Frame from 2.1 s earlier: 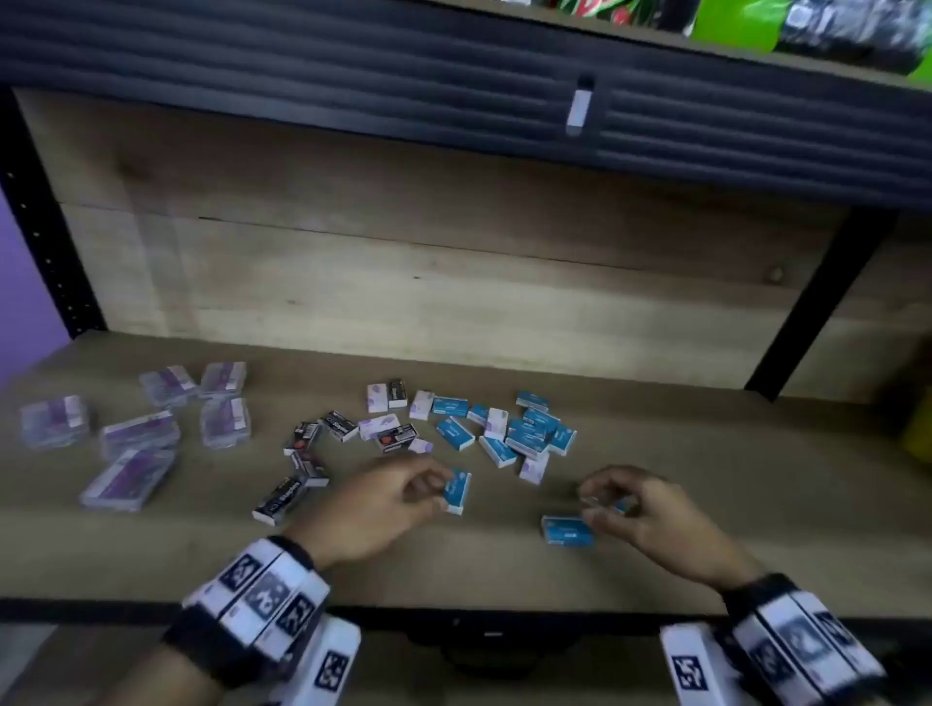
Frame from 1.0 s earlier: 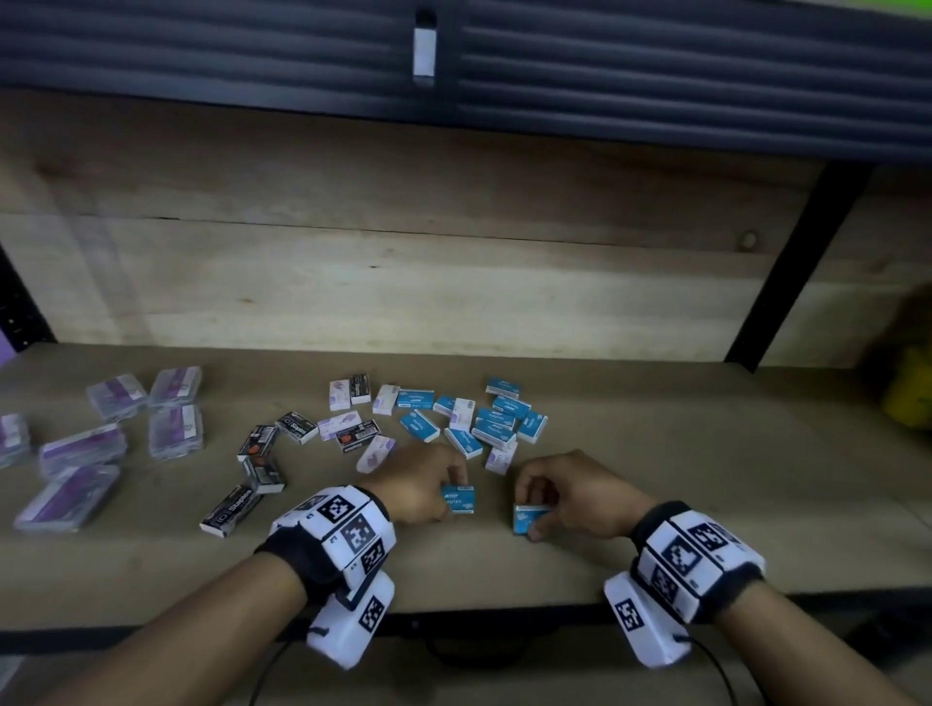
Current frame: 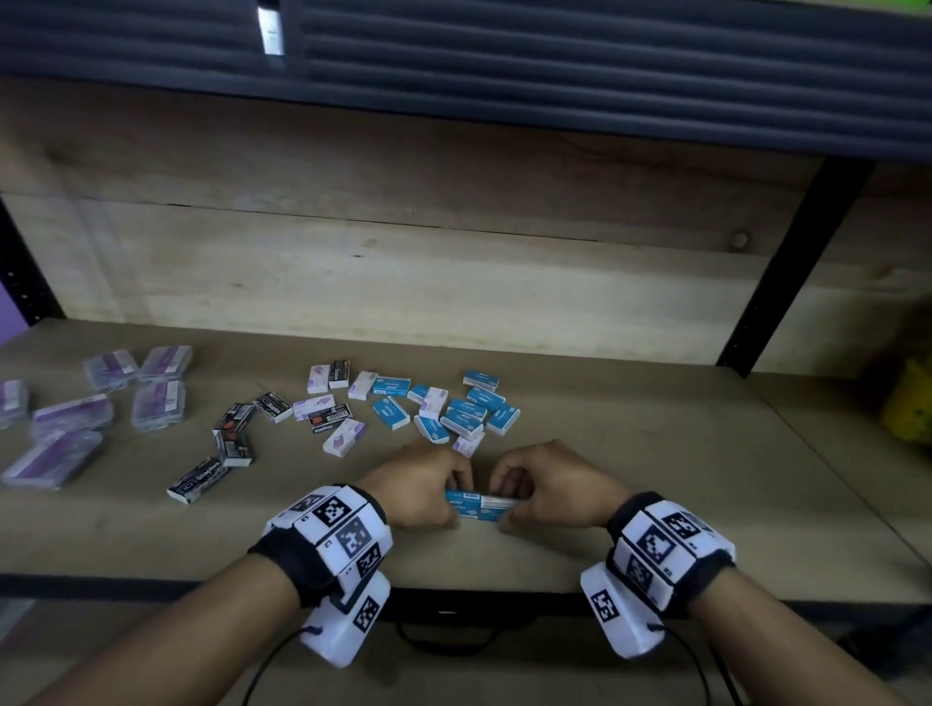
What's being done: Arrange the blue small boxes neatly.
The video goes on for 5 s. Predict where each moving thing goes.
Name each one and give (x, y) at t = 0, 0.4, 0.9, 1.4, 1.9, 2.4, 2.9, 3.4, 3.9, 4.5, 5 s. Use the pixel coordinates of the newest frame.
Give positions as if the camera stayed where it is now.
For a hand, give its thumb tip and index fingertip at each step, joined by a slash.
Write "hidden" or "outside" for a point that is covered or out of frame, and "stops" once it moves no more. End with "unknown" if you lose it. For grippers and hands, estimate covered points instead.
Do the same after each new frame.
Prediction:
small blue box: hidden (530, 478) (526, 474) (520, 476) (505, 474) (488, 481) (494, 485) (505, 487) stops
small blue box: (462, 424) (463, 422) (464, 419) (466, 422) (463, 452) (466, 479) (465, 483) (454, 483) stops
small blue box: (502, 419) (502, 419) (502, 419) (502, 419) (502, 419) (502, 419) (502, 419) (502, 419) (501, 420) (515, 432) (526, 438)
small blue box: (467, 410) hidden hidden hidden hidden hidden hidden hidden (472, 410) (478, 415) (498, 426)
left hand: (464, 520)/(472, 493) (473, 428)/(481, 421) (464, 431)/(475, 411) (461, 437)/(473, 415) (466, 453)/(478, 437) (463, 478)/(474, 472) (461, 483)/(476, 476) (461, 422)/(470, 418) (463, 411)/(473, 397) (469, 415)/(478, 403) (491, 423)/(499, 416)
right hand: (500, 523)/(492, 493) (540, 448)/(533, 439) (532, 494)/(525, 460) (528, 494)/(517, 469) (511, 478)/(499, 462) (499, 481)/(485, 471) (506, 483)/(492, 474) (511, 430)/(500, 422) (513, 429)/(499, 411) (525, 443)/(520, 419) (536, 443)/(529, 430)

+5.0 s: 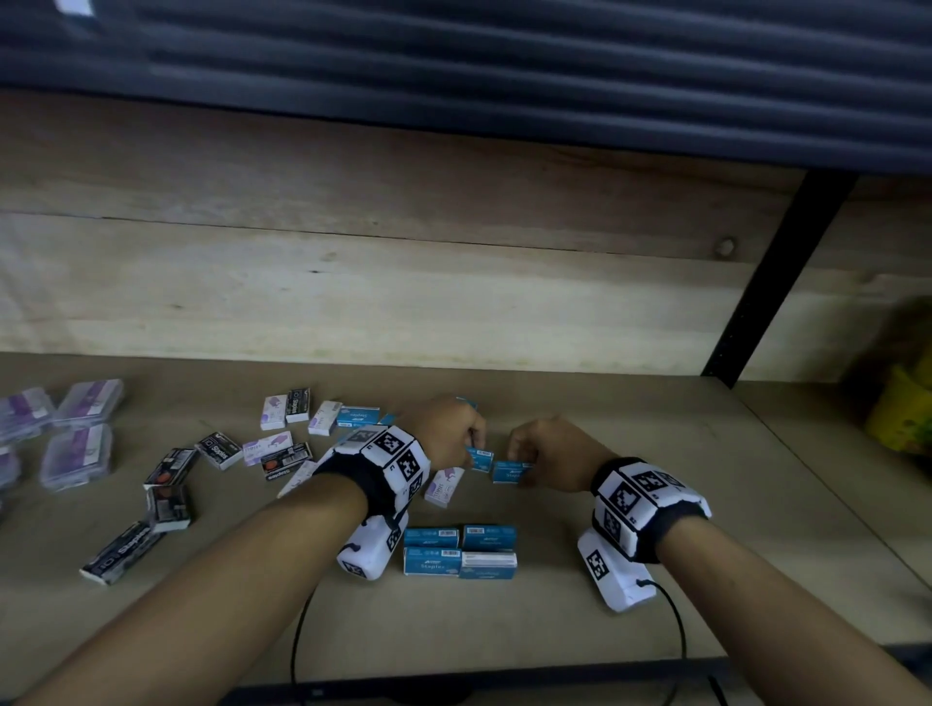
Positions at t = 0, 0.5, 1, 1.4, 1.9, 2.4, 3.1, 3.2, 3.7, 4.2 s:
small blue box: (510, 472) (521, 494) (486, 499) stops
small blue box: (479, 460) (490, 489) (427, 494) (434, 500) stops
small blue box: (465, 429) (465, 429) (465, 429) (465, 429) (465, 429) (462, 424) (459, 431) (459, 437) (469, 434) (488, 457)
small blue box: hidden hidden hidden hidden hidden (390, 425) (393, 421) (391, 419) (381, 400) (456, 450)
left hand: (471, 458)/(480, 448) (479, 488)/(489, 477) (410, 496)/(429, 483) (417, 505)/(433, 489) (426, 474)/(435, 463) (387, 432)/(397, 416) (382, 425)/(405, 413) (383, 426)/(402, 413) (367, 402)/(383, 390) (447, 456)/(458, 442)
right hand: (521, 479)/(513, 464) (534, 499)/(526, 485) (497, 504)/(490, 489) (487, 513)/(481, 492) (502, 457)/(488, 446) (469, 433)/(475, 421) (468, 441)/(463, 419) (470, 440)/(462, 421) (480, 436)/(475, 422) (497, 463)/(495, 450)

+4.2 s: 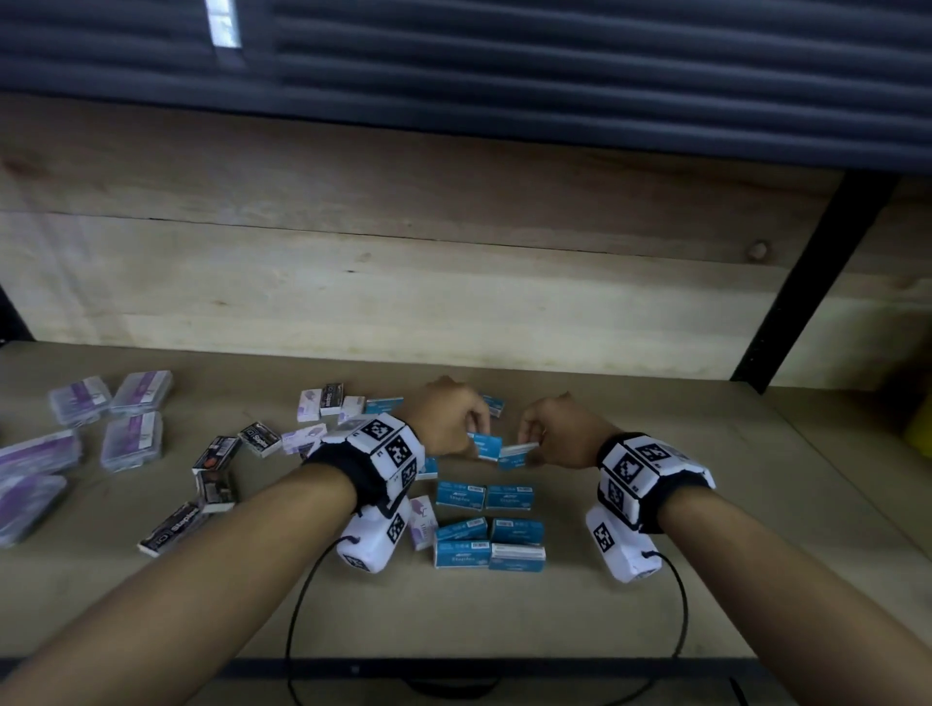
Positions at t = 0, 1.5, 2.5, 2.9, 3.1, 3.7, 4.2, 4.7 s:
small blue box: (494, 405) (483, 403) (481, 411) (484, 424) (489, 429) (509, 440) stops
small blue box: (485, 445) (462, 455) stops
small blue box: (428, 467) (425, 463) (417, 466) (429, 443) (447, 425) (465, 435) stops
left hand: (476, 451)/(487, 438) (416, 454)/(440, 442) (411, 478)/(425, 449) (422, 443)/(436, 428) (444, 425)/(452, 408) (463, 434)/(470, 419) (452, 445)/(464, 437) (454, 467)/(465, 439)
right hand: (525, 460)/(522, 447) (495, 416)/(490, 396) (500, 417)/(497, 422) (499, 435)/(486, 411) (504, 431)/(501, 418) (520, 444)/(517, 433) (519, 431)/(515, 421) (522, 434)/(519, 429)

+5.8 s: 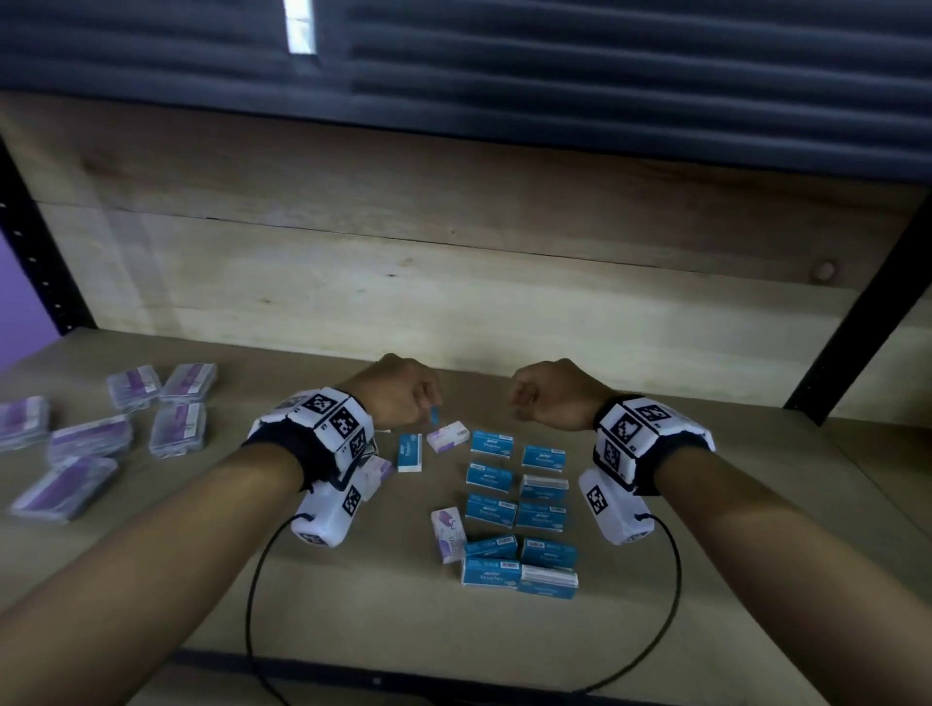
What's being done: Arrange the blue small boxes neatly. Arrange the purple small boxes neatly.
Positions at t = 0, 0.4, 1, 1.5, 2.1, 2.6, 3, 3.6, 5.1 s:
small blue box: (409, 451) (407, 450) (397, 444) (389, 433) (476, 397) (504, 421) (498, 427) stops
small blue box: (417, 412) (417, 412) (420, 413) (419, 409) (535, 407) (547, 429) (540, 436) stops
left hand: (418, 409)/(438, 406) (403, 458)/(403, 442) (399, 468)/(409, 429) (390, 442)/(404, 425) (460, 397)/(477, 392) (487, 421)/(502, 414) (478, 428)/(493, 422) (485, 428)/(493, 417) (372, 495)/(382, 463)
right hand: (514, 411)/(510, 407) (434, 406)/(426, 394) (424, 422)/(428, 409) (432, 403)/(422, 394) (553, 403)/(543, 400) (561, 433)/(558, 427) (555, 444)/(552, 435) (555, 442)/(552, 428) (435, 441)/(421, 425)

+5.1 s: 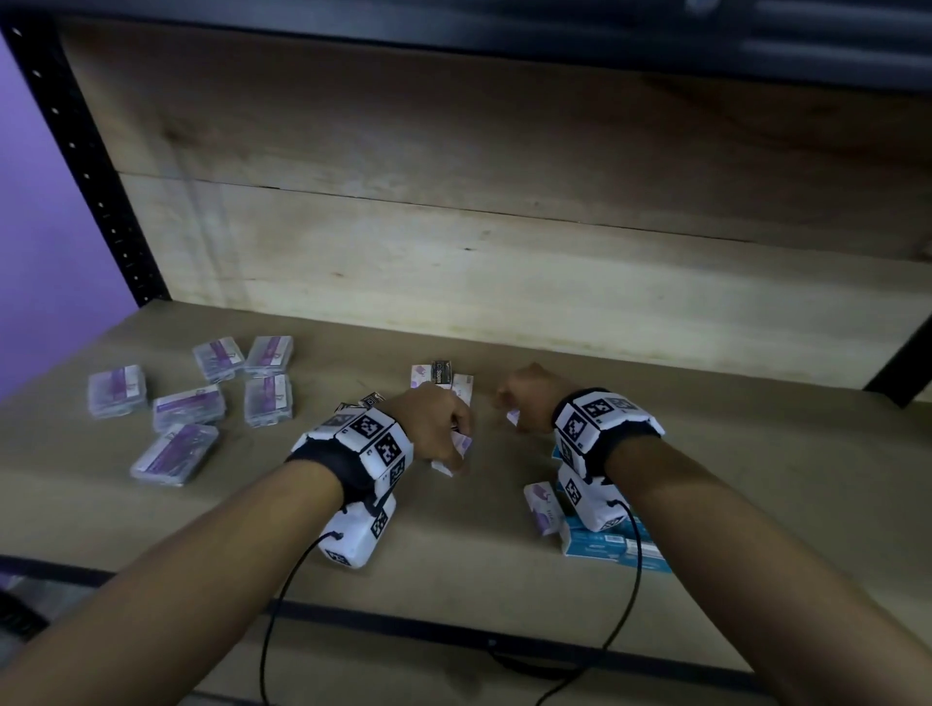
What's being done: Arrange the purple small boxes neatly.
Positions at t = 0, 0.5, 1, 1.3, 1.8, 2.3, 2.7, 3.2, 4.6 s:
small purple and white box: (543, 507) (543, 507) (543, 507) (543, 507) (543, 507) (543, 507) (543, 507) (546, 510) (480, 465)
small purple and white box: (514, 416) (491, 426) (460, 458) (464, 476) (458, 499) (468, 501) stops
small purple and white box: (453, 450) (443, 461) (416, 472) (414, 479) (409, 496) (400, 496) stops
small purple and white box: (422, 410) (422, 410) (422, 410) (422, 410) (422, 410) (424, 410) (425, 411) (429, 409) (421, 448)
left hand: (465, 467)/(469, 437) (427, 480)/(453, 449) (394, 494)/(427, 462) (395, 492)/(418, 473) (396, 510)/(417, 490) (415, 456)/(423, 444) (422, 418)/(424, 407) (425, 415)/(429, 404) (414, 460)/(433, 440)
right hand: (518, 416)/(500, 400) (498, 426)/(483, 420) (460, 468)/(449, 452) (471, 487)/(451, 471) (456, 515)/(443, 489) (508, 476)/(495, 442) (516, 502)/(511, 471) (528, 493)/(519, 479) (499, 483)/(483, 459)

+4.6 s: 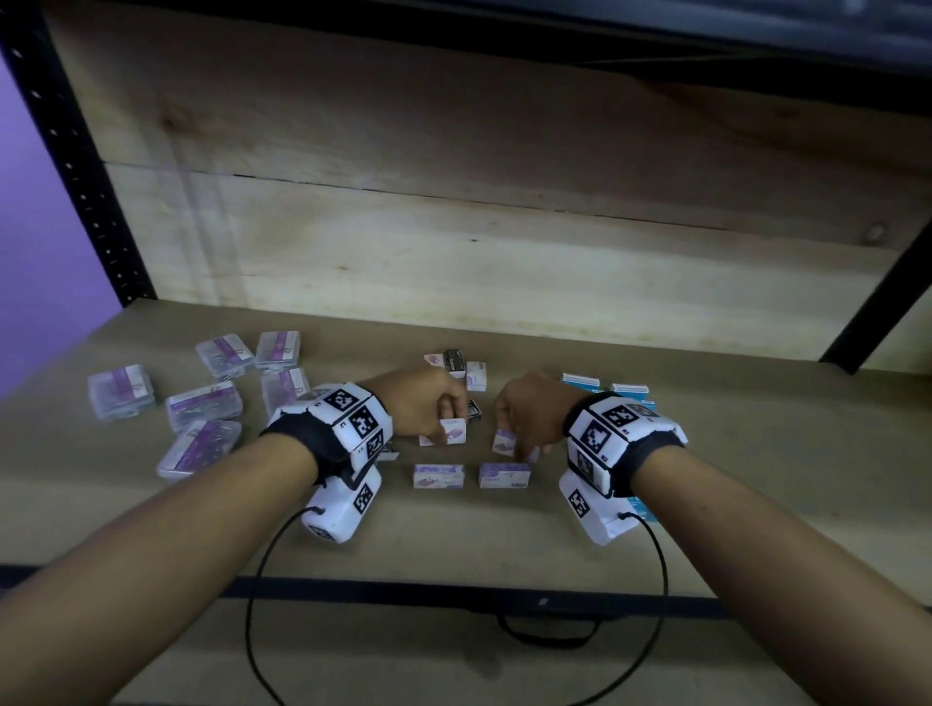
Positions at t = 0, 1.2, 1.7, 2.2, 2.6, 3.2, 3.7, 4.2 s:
small purple and white box: (434, 361) hidden (435, 365) (439, 377) (430, 386) (473, 410) (454, 426) (454, 426)
small purple and white box: (476, 376) (476, 376) (476, 374) (477, 381) (484, 385) (505, 410) (502, 425) (498, 426)
left hand: (446, 441)/(462, 422) (451, 415)/(463, 403) (437, 373)/(435, 354) (437, 387)/(426, 367) (425, 395)/(431, 374) (469, 415)/(472, 399) (449, 432)/(453, 416) (450, 434)/(454, 416)
right hand: (529, 457)/(510, 437) (496, 411)/(492, 398) (473, 377)/(487, 364) (468, 386)/(477, 376) (483, 401)/(480, 372) (518, 421)/(501, 401) (515, 432)/(500, 421) (509, 432)/(495, 420)

